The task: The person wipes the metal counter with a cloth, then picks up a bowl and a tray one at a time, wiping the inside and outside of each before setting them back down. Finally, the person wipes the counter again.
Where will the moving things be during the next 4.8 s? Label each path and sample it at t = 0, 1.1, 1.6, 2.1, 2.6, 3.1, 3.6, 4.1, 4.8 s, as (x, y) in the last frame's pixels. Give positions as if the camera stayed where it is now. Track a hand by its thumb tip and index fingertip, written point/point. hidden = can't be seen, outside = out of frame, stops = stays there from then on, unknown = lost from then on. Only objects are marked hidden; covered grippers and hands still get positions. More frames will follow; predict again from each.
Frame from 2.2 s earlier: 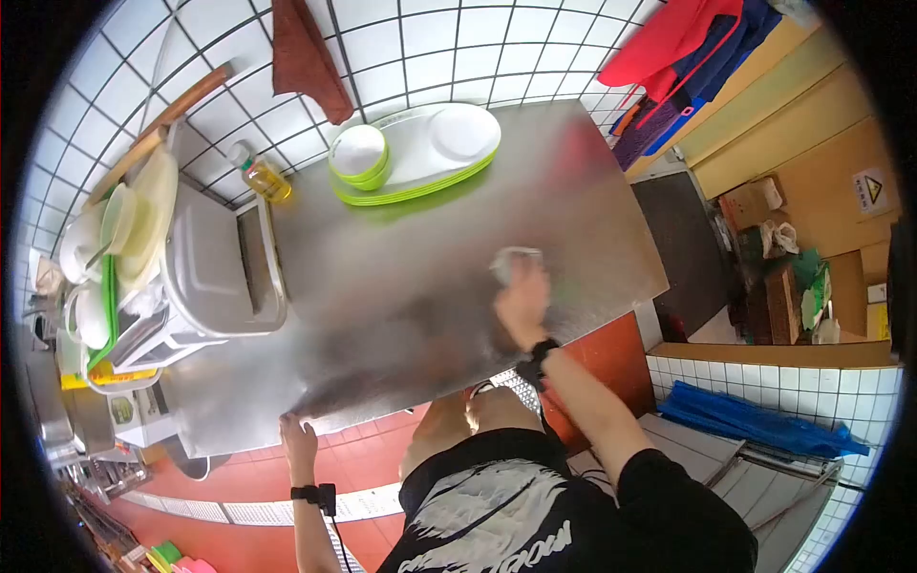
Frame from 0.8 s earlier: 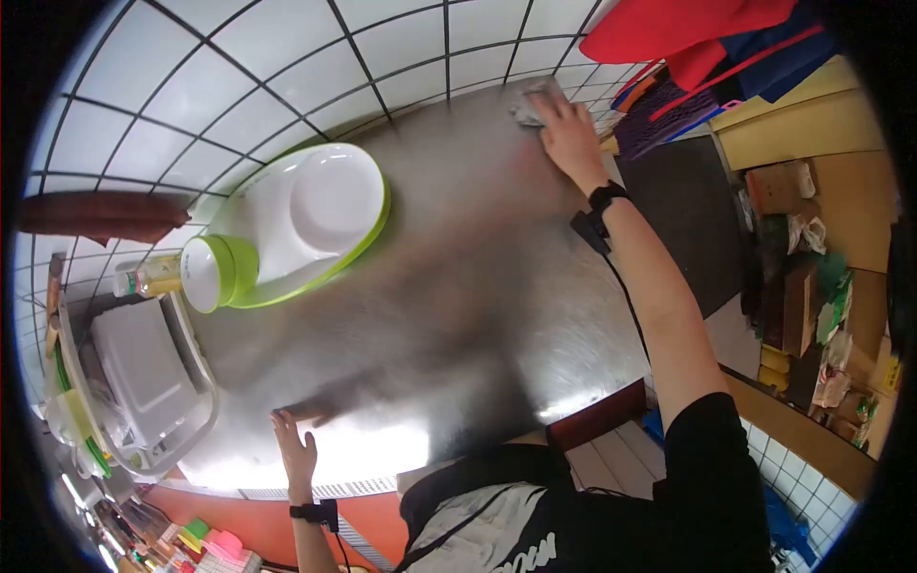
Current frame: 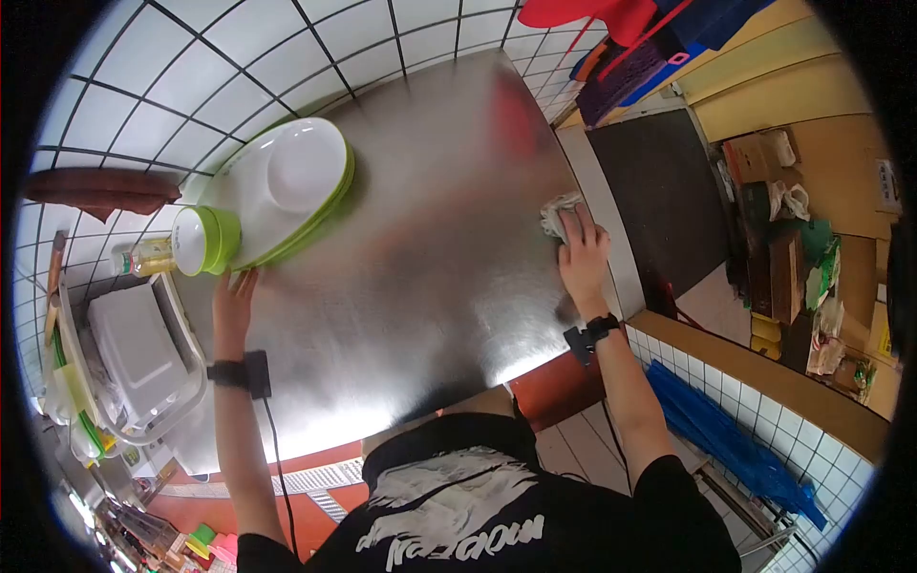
gray cleaning cloth: (559, 215) (474, 199) (217, 338) (300, 164) (446, 305) (462, 306) (454, 286) (468, 298) (166, 524)
green and white bowl: (193, 239) (244, 426) (260, 449) (260, 449) (260, 449) (260, 449) (287, 450) (271, 448) (188, 472)
green and white bowl: (225, 239) (256, 398) (263, 417) (294, 438) stops
stack of green and white oval trays: (278, 193) (305, 382) (318, 401) (348, 393) stops
left hand: (227, 272)/(233, 263) (294, 428)/(293, 417) (285, 448)/(292, 434) (267, 446)/(263, 434) (259, 432)/(242, 414) (282, 431)/(274, 414) (269, 458)/(259, 449) (256, 459)/(244, 448) (193, 487)/(191, 464)
right hand: (566, 246)/(563, 212) (478, 219)/(483, 185) (236, 330)/(214, 344) (321, 167)/(295, 147) (454, 327)/(452, 296) (466, 317)/(466, 277) (460, 303)/(451, 273) (460, 307)/(473, 269) (183, 528)/(149, 521)

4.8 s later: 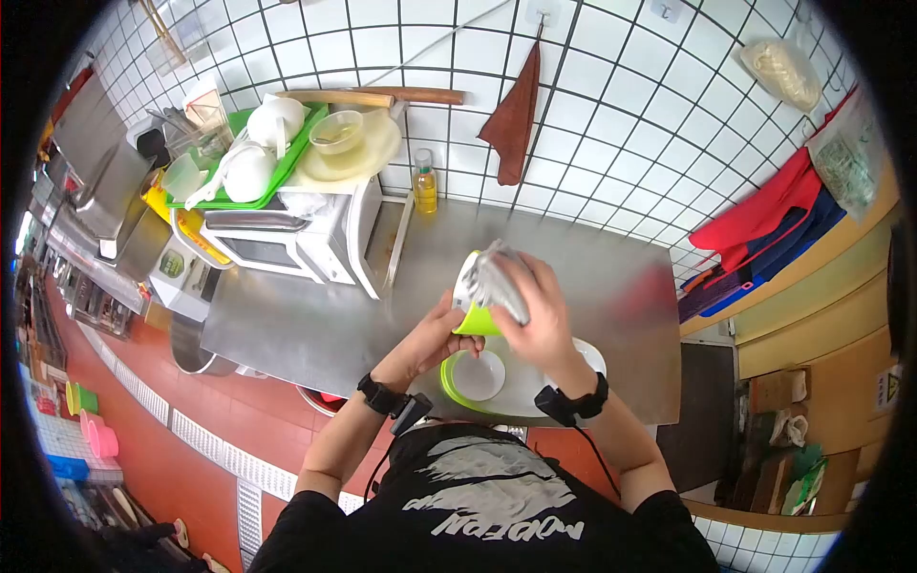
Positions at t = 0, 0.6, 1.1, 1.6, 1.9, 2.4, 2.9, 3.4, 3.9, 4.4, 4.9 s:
gray cleaning cloth: (496, 284) (531, 329) (549, 309) (551, 276) (496, 264) (542, 263) (493, 306) (501, 316) (563, 342) (544, 310) (535, 315)
green and white bowl: (476, 298) (501, 310) (513, 294) (509, 257) (518, 251) (499, 291) (469, 277) (474, 280) (525, 311) (486, 306) (475, 334)
left hand: (471, 308)/(477, 298) (474, 295)/(489, 313) (483, 268)/(511, 274) (472, 257)/(498, 252) (480, 275)/(499, 268) (454, 277)/(479, 272) (432, 274)/(455, 267) (436, 272)/(458, 269) (499, 360)/(522, 323) (429, 288)/(481, 287) (432, 303)/(466, 293)
right hand: (494, 306)/(499, 261) (520, 331)/(528, 297) (554, 292)/(541, 289) (537, 291)/(563, 266) (498, 295)/(493, 261) (546, 273)/(546, 263) (501, 337)/(490, 300) (506, 340)/(502, 300) (570, 288)/(538, 293) (525, 317)/(535, 280) (536, 330)/(545, 295)

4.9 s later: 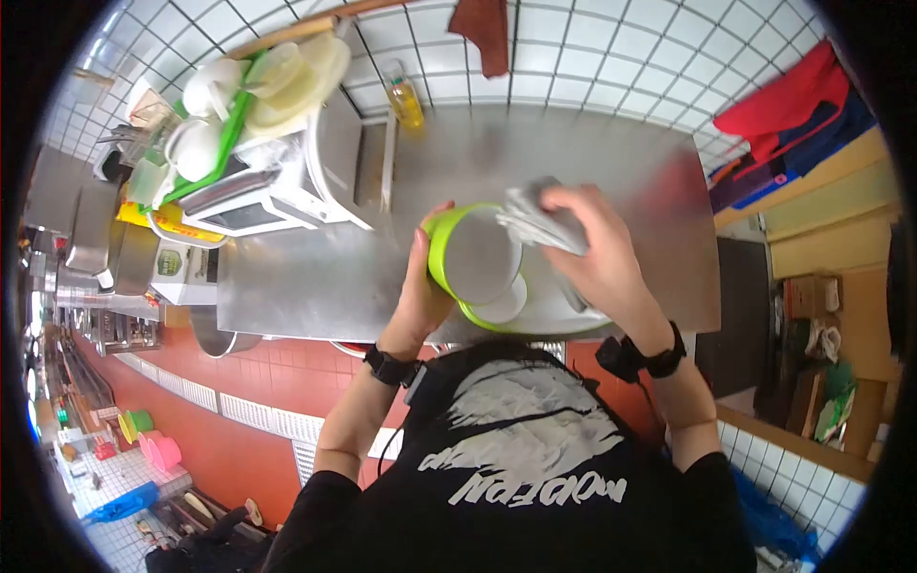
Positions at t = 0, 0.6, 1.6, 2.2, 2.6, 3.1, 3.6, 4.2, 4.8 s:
gray cleaning cloth: (542, 222) (496, 255) (503, 262) (503, 245) (498, 269) (568, 256) (587, 281) (577, 309) (569, 258)
green and white bowl: (474, 254) (468, 251) (477, 228) (473, 225) (471, 236) (418, 247) (439, 205) (430, 167) (437, 166)
green and white bowl: (500, 301) (500, 301) (500, 301) (500, 301) (500, 301) (500, 301) (500, 301) (500, 301) (493, 244)
left hand: (413, 228)/(456, 205) (418, 207)/(456, 192) (446, 197)/(460, 177) (463, 194)/(470, 180) (456, 211)/(463, 193) (384, 240)/(422, 227) (422, 187)/(425, 199) (413, 167)/(417, 174) (477, 262)/(484, 255)
right hand: (546, 241)/(549, 194) (513, 291)/(503, 289) (496, 267)/(476, 248) (497, 256)/(487, 236) (500, 277)/(483, 252) (571, 262)/(557, 236) (593, 292)/(583, 263) (577, 314)/(574, 284) (567, 272)/(573, 238)

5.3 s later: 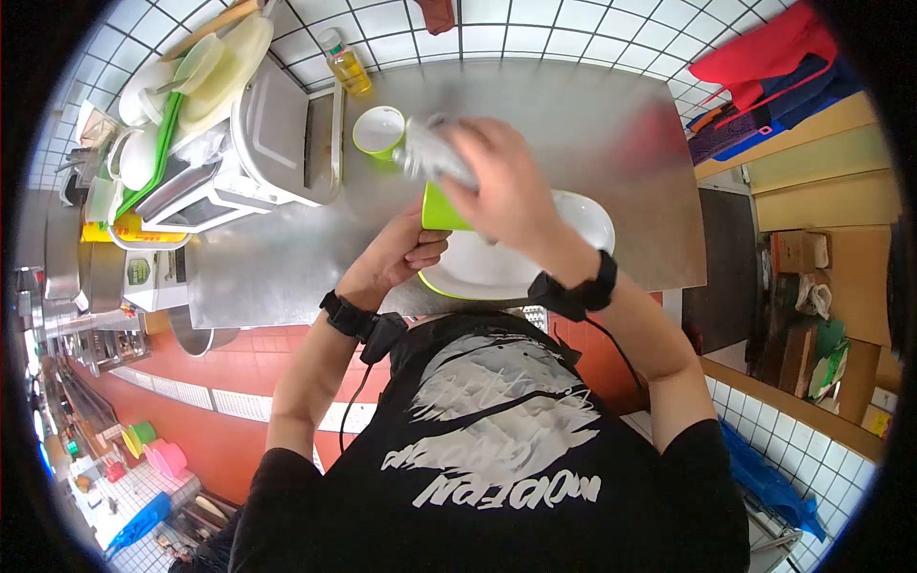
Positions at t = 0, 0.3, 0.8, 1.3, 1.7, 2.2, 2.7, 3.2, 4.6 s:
gray cleaning cloth: (433, 155) (489, 145) (530, 197) (510, 173) (452, 150) (540, 128) (469, 179) (442, 139) (475, 135)
green and white bowl: (447, 206) (455, 203) (487, 170) (443, 156) (430, 168) (418, 171) (421, 171) (437, 187) (475, 213)
left hand: (443, 214)/(444, 212) (440, 222)/(445, 221) (431, 174)/(429, 167) (386, 155)/(421, 140) (398, 162)/(426, 146) (359, 163)/(393, 149) (369, 164)/(397, 149) (387, 170)/(414, 156) (448, 212)/(448, 208)
right hand: (445, 175)/(440, 132) (485, 129)/(464, 129) (534, 166)/(510, 147) (505, 165)/(512, 136) (470, 169)/(464, 144) (552, 157)/(534, 123) (489, 211)/(484, 197) (471, 170)/(429, 145) (485, 148)/(488, 116)

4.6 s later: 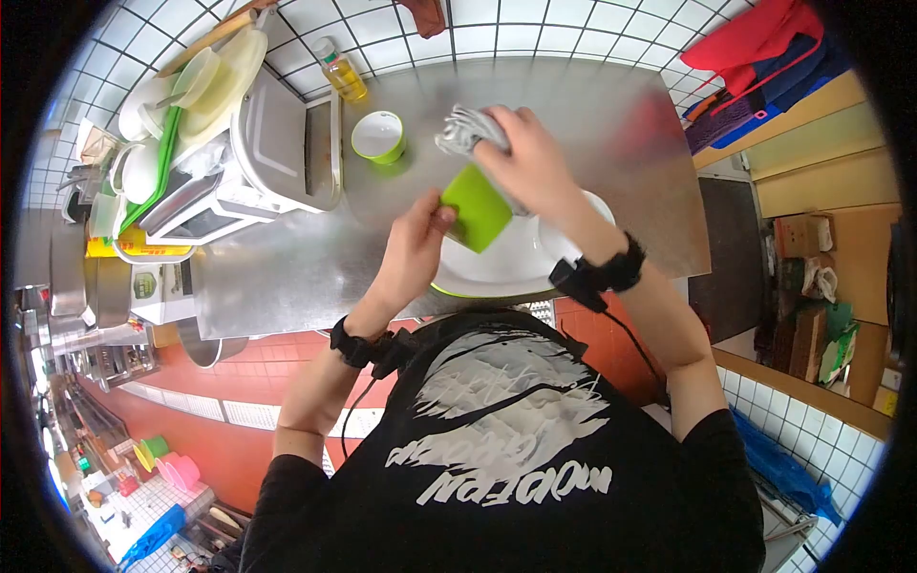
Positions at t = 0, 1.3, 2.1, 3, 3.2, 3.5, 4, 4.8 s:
gray cleaning cloth: (470, 133) (427, 171) (436, 224) (485, 184) (508, 240) (503, 234) (529, 224) (614, 261)
green and white bowl: (474, 209) (406, 204) (431, 229) (416, 223) (442, 215) (450, 202) (363, 121) (373, 129)
left hand: (447, 210)/(447, 206) (337, 192)/(396, 171) (400, 194)/(443, 194) (370, 204)/(406, 196) (383, 196)/(419, 189) (396, 191)/(410, 195) (349, 140)/(352, 144) (355, 141)/(361, 152)
right hand: (481, 145)/(482, 114) (444, 179)/(438, 132) (443, 230)/(420, 224) (492, 199)/(471, 174) (479, 203)/(472, 180) (481, 198)/(474, 183) (525, 207)/(515, 184) (628, 248)/(622, 232)

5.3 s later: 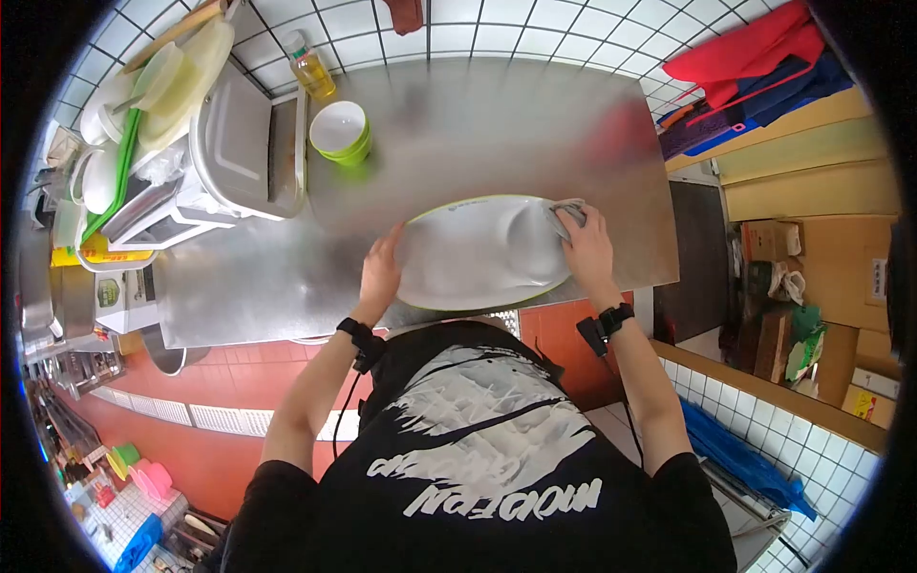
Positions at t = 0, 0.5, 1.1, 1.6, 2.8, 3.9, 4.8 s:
gray cleaning cloth: (569, 216) (560, 213) (547, 210) (559, 226) (554, 264) (493, 265) (469, 209)
left hand: (393, 253)/(399, 221) (392, 234)/(398, 209) (388, 238)/(397, 206) (387, 237)/(395, 204) (387, 233)/(395, 203) (384, 261)/(377, 226) (381, 264)/(378, 226)
right hand: (569, 241)/(561, 210) (559, 233)/(555, 205) (558, 227)/(547, 208) (570, 243)/(553, 225) (563, 271)/(549, 243) (515, 287)/(486, 268) (477, 230)/(466, 203)

